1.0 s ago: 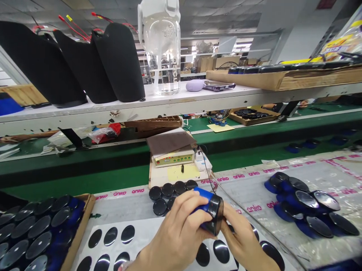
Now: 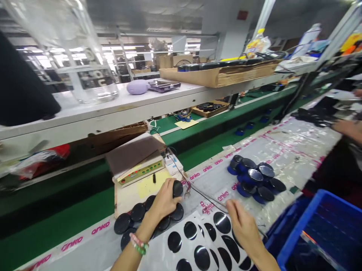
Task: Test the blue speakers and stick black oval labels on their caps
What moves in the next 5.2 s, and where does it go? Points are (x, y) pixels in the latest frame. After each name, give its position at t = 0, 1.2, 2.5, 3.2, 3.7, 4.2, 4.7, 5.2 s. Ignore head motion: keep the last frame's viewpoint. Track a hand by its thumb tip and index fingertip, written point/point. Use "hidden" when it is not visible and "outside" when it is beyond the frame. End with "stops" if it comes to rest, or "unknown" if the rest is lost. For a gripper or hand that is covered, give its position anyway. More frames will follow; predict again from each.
black test cable: (206, 197) (174, 201) (164, 196) (216, 190) (214, 184) (201, 213) (186, 216) (167, 198)
blue speaker with black cap: hidden (164, 228) (170, 232) (186, 199) stops
blue speaker with black cap: hidden hidden hidden hidden (245, 185) (177, 222) (152, 245) (160, 242)
left hand: (181, 201)/(180, 183) (135, 226)/(167, 221) outside (186, 209)/(180, 189) (184, 206)/(185, 196) (164, 207)/(186, 211) outside/(154, 221) outside/(150, 235)
right hand: (226, 203)/(224, 206) (184, 228)/(184, 235) (175, 246)/(171, 258) (240, 195)/(237, 198) (237, 183)/(244, 182) (188, 222)/(190, 214) (176, 262)/outside (182, 243)/(174, 247)

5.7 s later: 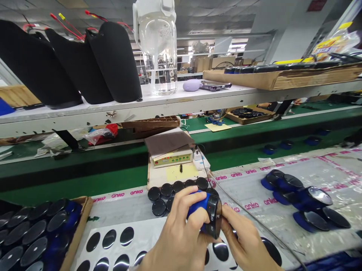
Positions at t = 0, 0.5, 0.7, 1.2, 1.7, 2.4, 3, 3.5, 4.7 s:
black test cable: (207, 175) (241, 202) (222, 211) (247, 191) (236, 188) (207, 169) (204, 169) (191, 170) (204, 172)
blue speaker with black cap: (205, 211) (176, 178) (208, 179) (215, 181) stops
blue speaker with black cap: (154, 193) (154, 193) (154, 193) (154, 193) (154, 193) (154, 193) (146, 195) (155, 201) (116, 204)
left hand: (204, 227)/(210, 217) (186, 186)/(179, 169) (214, 188)/(207, 171) (221, 183)/(217, 176) (214, 190)/(211, 178) (148, 205)/(146, 194) (152, 199)/(143, 188) (159, 207)/(154, 186) (162, 213)/(155, 196)
right hand: (222, 219)/(214, 219) (264, 199)/(259, 202) (239, 193)/(235, 200) (284, 183)/(274, 182) (238, 167)/(239, 167) (217, 168)/(217, 169) (159, 196)/(158, 187) (154, 196)/(154, 189) (157, 189)/(159, 185)

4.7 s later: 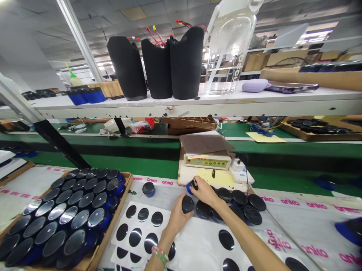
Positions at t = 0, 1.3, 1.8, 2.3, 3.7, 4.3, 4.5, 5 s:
black test cable: (247, 184) hidden (289, 237) (305, 216) (278, 200) (260, 184) (258, 184) (270, 214)
blue speaker with black cap: (192, 187) hidden hidden hidden (152, 197) stops
blue speaker with black cap: hidden hidden hidden hidden (238, 210) (249, 208) (249, 210) (233, 219)
left hand: (191, 211)/(186, 192) (155, 192)/(144, 182) (158, 186)/(148, 179) (179, 188)/(175, 181) (239, 211)/(221, 187) (238, 221)/(270, 229) (238, 224)/(272, 234) (220, 222)/(227, 195)

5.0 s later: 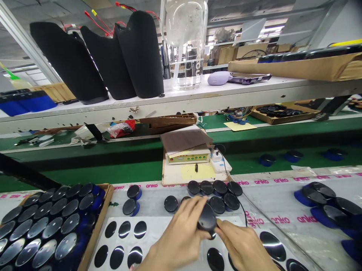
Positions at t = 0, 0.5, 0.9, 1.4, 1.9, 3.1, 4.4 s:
black test cable: (240, 203) (254, 203) (276, 186) (229, 171) (229, 175) (228, 176) (283, 208)
blue speaker with black cap: (206, 218) (180, 190) stops
blue speaker with black cap: hidden hidden (321, 191) (213, 201) (201, 203) (213, 208) (252, 207)
left hand: (197, 221)/(201, 193) (181, 196)/(178, 182) (180, 185)/(175, 178) (201, 180)/(211, 181) (190, 185)/(211, 190) (220, 226)/(234, 214) (264, 222)/(265, 203)
right hand: (224, 230)/(219, 231) (273, 198)/(270, 209) (307, 180)/(317, 180) (219, 204)/(226, 198) (232, 212)/(238, 229) (229, 214)/(224, 222) (339, 199)/(332, 217)

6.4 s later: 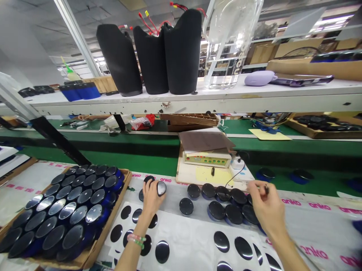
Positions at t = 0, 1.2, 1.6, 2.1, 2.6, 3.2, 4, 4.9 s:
black test cable: (232, 179) (241, 178) (239, 179) (294, 231) (286, 219) (278, 209) (263, 183) (257, 182)
blue speaker with black cap: (186, 206) (211, 210) (189, 208) (156, 202) stops
blue speaker with black cap: hidden hidden (201, 212) (201, 212) (219, 210) (206, 200) hidden hidden
blue speaker with black cap: hidden hidden hidden hidden (291, 173) (274, 170) (231, 209) (241, 211)
left hand: (164, 192)/(161, 180) (218, 225)/(213, 193) (189, 213)/(186, 192) (185, 213)/(182, 197) (213, 215)/(212, 198) (206, 210)/(204, 188) (231, 216)/(229, 191) (231, 224)/(259, 236)
right hand: (249, 184)/(251, 186) (215, 204)/(213, 197) (212, 199)/(214, 193) (317, 201)/(325, 208) unknown

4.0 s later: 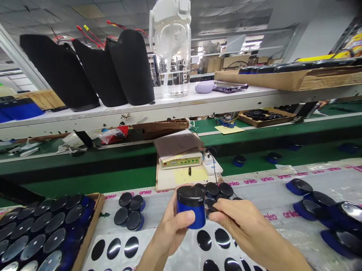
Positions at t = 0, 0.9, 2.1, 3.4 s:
black test cable: (216, 175) (214, 174) (234, 186) (212, 181)
blue speaker with black cap: (191, 207) (199, 206) (182, 205) (181, 218)
left hand: (192, 214)/(193, 189) (196, 221)/(214, 224) (181, 202)/(176, 192) (186, 230)/(180, 204)
right hand: (211, 213)/(220, 225) (216, 220)/(211, 226) (200, 212)/(202, 210) (182, 220)/(181, 207)

